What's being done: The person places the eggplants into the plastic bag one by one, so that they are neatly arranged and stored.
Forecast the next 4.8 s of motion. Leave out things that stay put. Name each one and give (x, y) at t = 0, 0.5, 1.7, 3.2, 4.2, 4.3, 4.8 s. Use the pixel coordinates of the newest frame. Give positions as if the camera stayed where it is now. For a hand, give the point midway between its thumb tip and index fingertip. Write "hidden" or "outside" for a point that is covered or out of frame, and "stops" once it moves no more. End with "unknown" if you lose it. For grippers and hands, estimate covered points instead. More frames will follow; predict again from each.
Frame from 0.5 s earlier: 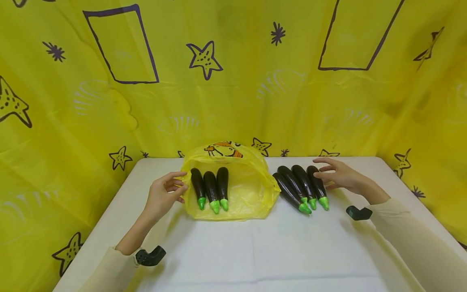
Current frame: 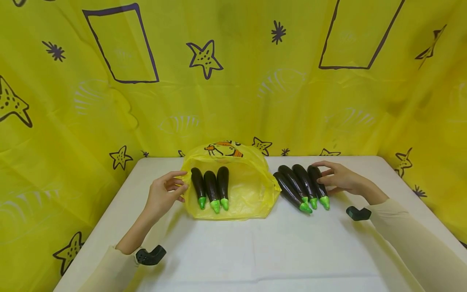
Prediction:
dark purple eggplant with green stem: (318, 185) (318, 185) (319, 186) (320, 183) (304, 189) (302, 191) (285, 200)
right hand: (318, 174) (318, 174) (318, 175) (320, 174) (305, 181) (302, 182) (286, 189)

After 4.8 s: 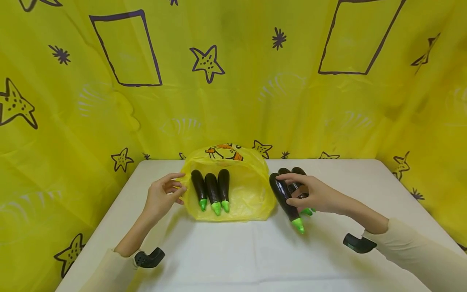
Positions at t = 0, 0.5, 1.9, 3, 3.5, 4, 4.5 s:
dark purple eggplant with green stem: (286, 200) (271, 202) (245, 198) (237, 190) stops
right hand: (286, 191) (271, 195) (245, 191) (238, 183) stops

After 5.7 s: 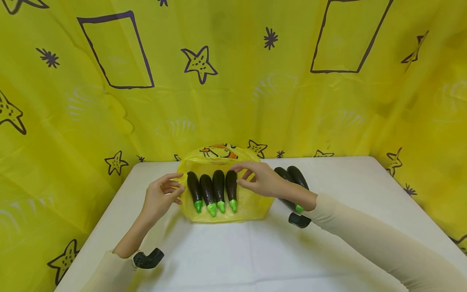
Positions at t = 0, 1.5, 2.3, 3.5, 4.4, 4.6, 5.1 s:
right hand: (238, 177) (297, 166) (300, 176) (300, 177) (305, 167) stops

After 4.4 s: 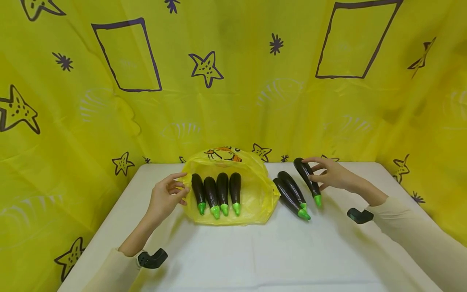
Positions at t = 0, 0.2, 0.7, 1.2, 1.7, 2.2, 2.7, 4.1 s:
dark purple eggplant with green stem: (309, 179) (308, 178) (307, 178) (299, 183) (275, 188) (252, 194) (234, 197) (204, 187)
right hand: (309, 171) (310, 169) (310, 170) (302, 175) (276, 179) (251, 187) (233, 188) (204, 180)

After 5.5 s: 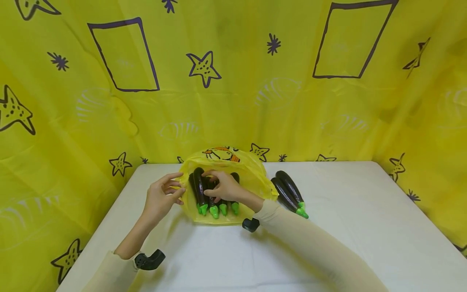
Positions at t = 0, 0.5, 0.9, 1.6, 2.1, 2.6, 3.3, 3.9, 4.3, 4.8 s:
right hand: (205, 184) (213, 194) (219, 197) (243, 188) (261, 177) (276, 171) (285, 172) (289, 180) stops

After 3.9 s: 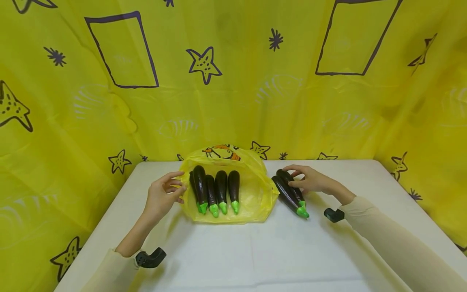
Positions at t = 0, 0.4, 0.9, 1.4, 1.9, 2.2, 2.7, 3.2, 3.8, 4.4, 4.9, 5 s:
dark purple eggplant with green stem: (292, 187) (292, 187) (293, 187) (293, 188) (296, 188) (298, 187) (299, 186) (300, 187) (302, 191) (296, 197) (286, 197) (285, 197)
right hand: (290, 178) (291, 179) (291, 179) (291, 180) (294, 178) (296, 177) (298, 175) (300, 177) (302, 180) (296, 185) (287, 186) (284, 186)

